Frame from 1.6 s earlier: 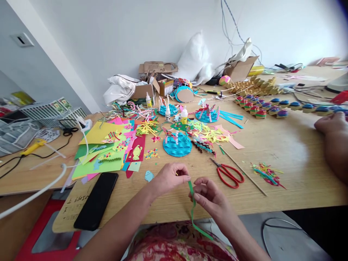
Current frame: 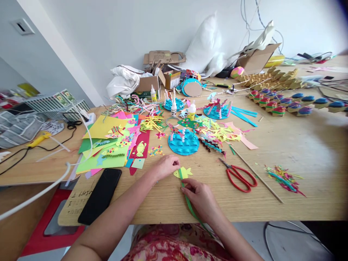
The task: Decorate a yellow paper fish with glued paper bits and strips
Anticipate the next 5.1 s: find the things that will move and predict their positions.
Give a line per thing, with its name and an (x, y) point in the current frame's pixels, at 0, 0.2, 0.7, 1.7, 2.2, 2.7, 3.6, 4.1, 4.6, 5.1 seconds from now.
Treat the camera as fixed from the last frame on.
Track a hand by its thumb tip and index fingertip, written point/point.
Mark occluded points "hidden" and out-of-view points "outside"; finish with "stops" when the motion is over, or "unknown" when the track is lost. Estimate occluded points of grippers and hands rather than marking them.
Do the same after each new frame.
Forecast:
left hand: (178, 167)/(179, 169) (178, 167)/(179, 169) (178, 167)/(179, 169) (178, 167)/(179, 169) (178, 166)/(179, 169) (177, 164)/(179, 166) (183, 195)/(187, 190) stops
right hand: (183, 187)/(179, 184) (182, 188)/(178, 184) (182, 188)/(177, 184) (182, 188)/(178, 185) (182, 188)/(178, 185) (185, 189)/(180, 190) (184, 173)/(180, 178) (183, 169)/(180, 173) (184, 172)/(181, 177) (181, 165)/(180, 170)

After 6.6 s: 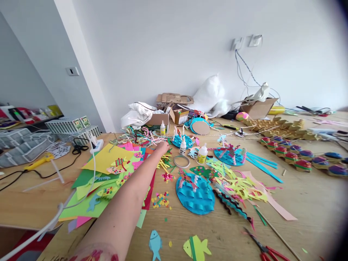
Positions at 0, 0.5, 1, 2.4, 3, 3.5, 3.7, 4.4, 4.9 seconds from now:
short red paper strip: hidden hidden (184, 154) (225, 232) (221, 235) (222, 254) (218, 250) outside outside

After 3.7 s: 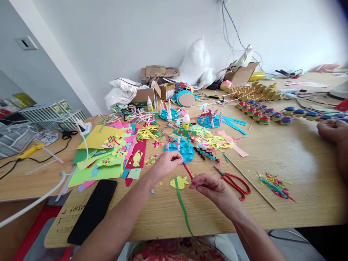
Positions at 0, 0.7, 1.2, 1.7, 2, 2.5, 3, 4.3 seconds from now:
short red paper strip: (190, 175) (185, 188) (182, 189) (181, 189) (180, 189) (180, 189) (180, 189) (181, 192)
left hand: (183, 160)/(182, 164) (178, 173)/(178, 176) stops
right hand: (196, 186)/(193, 185) (189, 194)/(185, 199) (185, 197)/(181, 200) (184, 199)/(180, 200) (184, 199)/(179, 201) (183, 199)/(180, 202) (183, 199)/(180, 202) (184, 214)/(182, 213)

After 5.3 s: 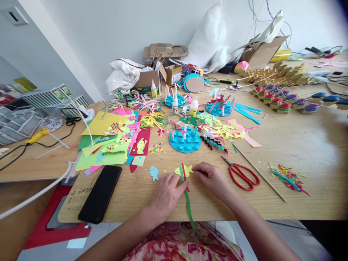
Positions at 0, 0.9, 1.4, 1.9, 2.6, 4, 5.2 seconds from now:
long green paper strip: (188, 202) (188, 202) (188, 202) (188, 202) (188, 202) (201, 207) (208, 194)
left hand: (183, 190)/(188, 183) (183, 194)/(188, 186) (183, 195)/(188, 187) (184, 198)/(189, 191) (176, 185)/(182, 179) stops
right hand: (198, 172)/(191, 173) (188, 169)/(183, 173) (188, 165)/(183, 168) (188, 164)/(183, 168) (198, 199)/(189, 198) (197, 206)/(191, 203) (206, 196)/(199, 192)

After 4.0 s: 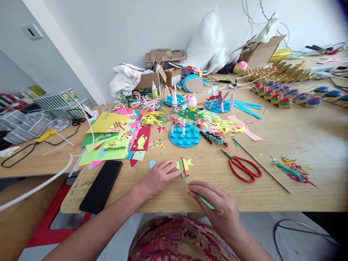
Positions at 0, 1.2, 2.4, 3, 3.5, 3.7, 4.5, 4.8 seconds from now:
long green paper strip: (199, 196) (206, 185) (194, 183) (193, 183) (195, 179) (194, 179) (203, 172) (199, 176)
left hand: (173, 178)/(182, 173) (173, 177)/(180, 172) (177, 157)/(186, 159) (179, 160)/(187, 162) (175, 161)/(182, 163) stops
right hand: (194, 193)/(188, 190) (204, 185)/(197, 182) (195, 183)/(187, 179) (193, 184)/(185, 179) (197, 182)/(189, 178) (196, 182)/(189, 177) (200, 174)/(192, 167) (194, 174)/(186, 169)

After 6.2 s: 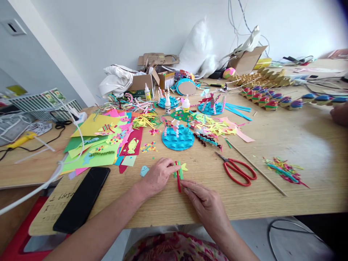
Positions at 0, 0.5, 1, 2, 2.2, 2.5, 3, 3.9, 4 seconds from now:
left hand: (172, 170)/(183, 168) (172, 170)/(182, 169) (173, 170)/(182, 170) (174, 171)/(180, 169) (173, 177)/(179, 176) (177, 185)/(183, 183) (178, 189)/(183, 185) (178, 192)/(183, 187) (177, 193)/(183, 187)
right hand: (186, 189)/(178, 184) (186, 190)/(177, 186) (185, 189)/(177, 188) (193, 164)/(185, 165) (188, 162)/(180, 164) (185, 167)/(177, 168) (182, 159)/(176, 161) (183, 156)/(176, 157) (183, 157)/(176, 158)

